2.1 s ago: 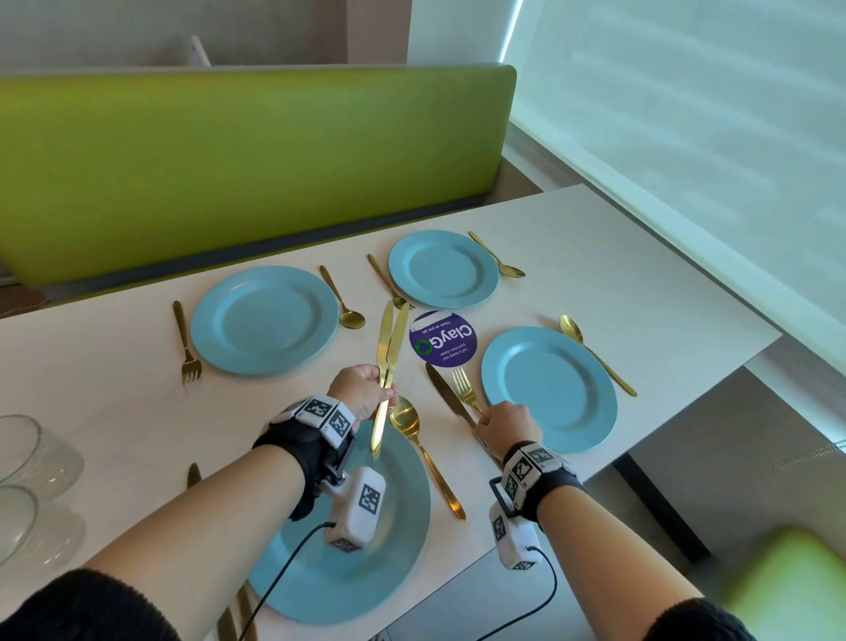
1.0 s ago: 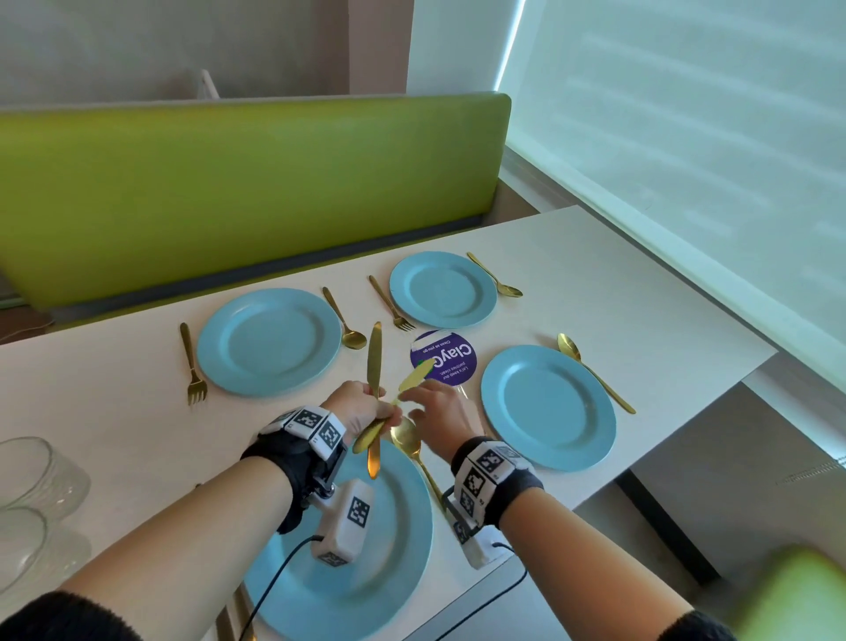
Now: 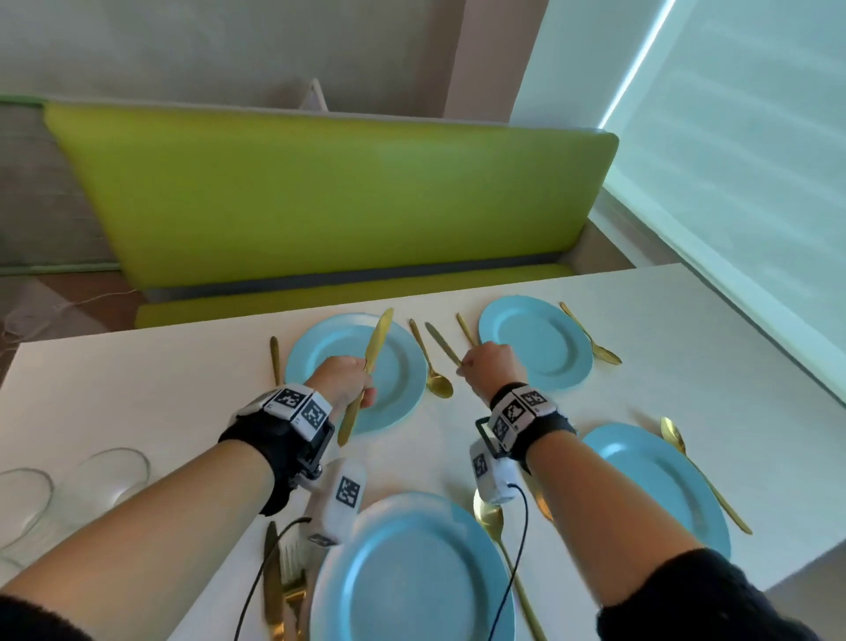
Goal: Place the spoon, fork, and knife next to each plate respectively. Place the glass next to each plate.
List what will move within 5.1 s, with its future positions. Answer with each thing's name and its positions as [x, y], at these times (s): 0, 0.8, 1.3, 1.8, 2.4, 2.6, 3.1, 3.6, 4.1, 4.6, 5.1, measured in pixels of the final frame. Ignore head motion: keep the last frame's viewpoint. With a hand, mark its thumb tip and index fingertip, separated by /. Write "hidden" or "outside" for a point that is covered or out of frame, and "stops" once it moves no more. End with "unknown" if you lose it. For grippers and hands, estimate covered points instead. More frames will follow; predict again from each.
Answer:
gold knife: [459, 362] [459, 343] [458, 342] [463, 351] [468, 362] stops
gold knife: [366, 374] [373, 351] [371, 353] [368, 363] [233, 481] [192, 498] [243, 409] [255, 392] [260, 380] [262, 378] [263, 399]
left hand: [364, 380]/[376, 373] [374, 356]/[380, 350] [373, 356]/[379, 351] [366, 374]/[378, 369] [254, 488]/[269, 428] [197, 509]/[220, 446] [123, 384]/[131, 373] [138, 354]/[132, 347] [153, 352]/[151, 345] [149, 356]/[149, 349] [109, 412]/[125, 399]
right hand: [460, 368]/[465, 367] [468, 344]/[470, 345] [471, 342]/[471, 345] [440, 330]/[445, 329] [254, 489]/[251, 490] [196, 511]/[196, 506] [241, 419]/[257, 416] [260, 389]/[271, 393] [264, 384]/[271, 387] [270, 380]/[276, 383] [265, 425]/[272, 432]

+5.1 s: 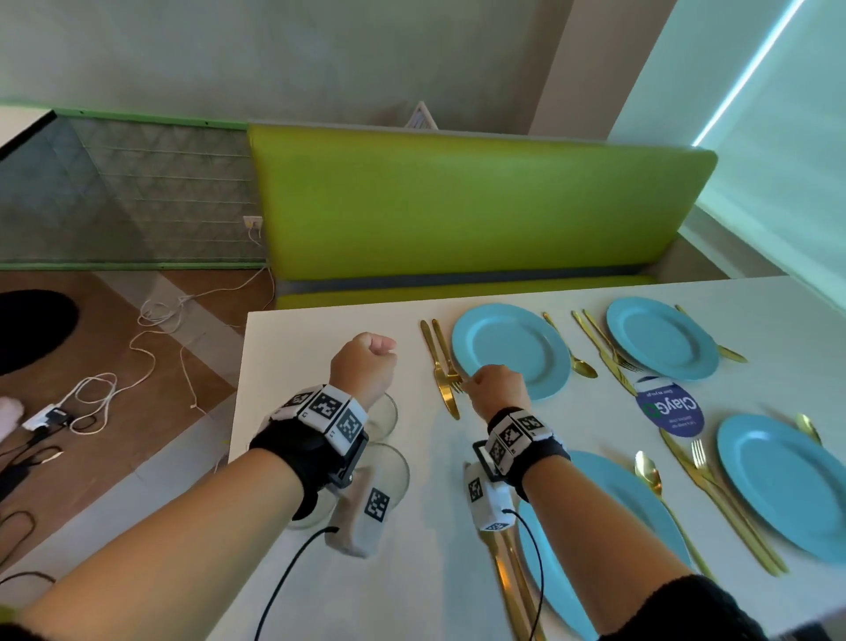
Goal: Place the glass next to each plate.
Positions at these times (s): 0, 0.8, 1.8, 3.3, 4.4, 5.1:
clear drinking glass: [313, 509] [313, 509] [420, 473] [658, 372] [684, 392] [680, 394]
clear drinking glass: [382, 476] [382, 476] [538, 471] [768, 381] stops
left hand: [389, 353]/[399, 345] [320, 549]/[251, 460] [433, 518]/[402, 447] [675, 398]/[642, 359] [692, 423]/[655, 371] [525, 455]/[518, 423]
right hand: [468, 382]/[470, 389] [365, 526]/[414, 450] [504, 487]/[550, 455] [741, 379]/[783, 388] [770, 419]/[824, 410] [575, 455]/[584, 444]

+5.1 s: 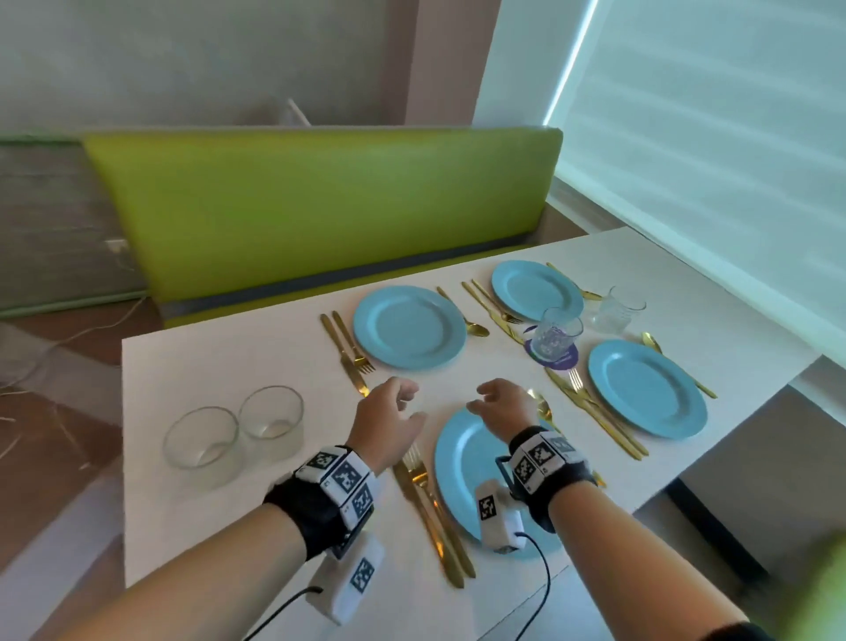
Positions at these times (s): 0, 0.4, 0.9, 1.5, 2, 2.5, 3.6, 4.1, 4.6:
clear drinking glass: [205, 447] [205, 447] [214, 440] [317, 384] [401, 369] [416, 376] [423, 395] stops
clear drinking glass: [274, 422] [274, 422] [272, 418] [429, 344] [509, 348] [515, 354] [508, 359] stops
left hand: [426, 411]/[417, 385] [270, 457]/[186, 420] [242, 467]/[192, 424] [336, 409]/[301, 369] [420, 392]/[389, 353] [437, 399]/[406, 360] [442, 419]/[409, 381] stops
right hand: [472, 402]/[481, 392] [303, 457]/[337, 414] [257, 455]/[297, 402] [410, 370]/[442, 349] [491, 363]/[532, 354] [492, 371]/[537, 361] [534, 395]/[568, 369] stops

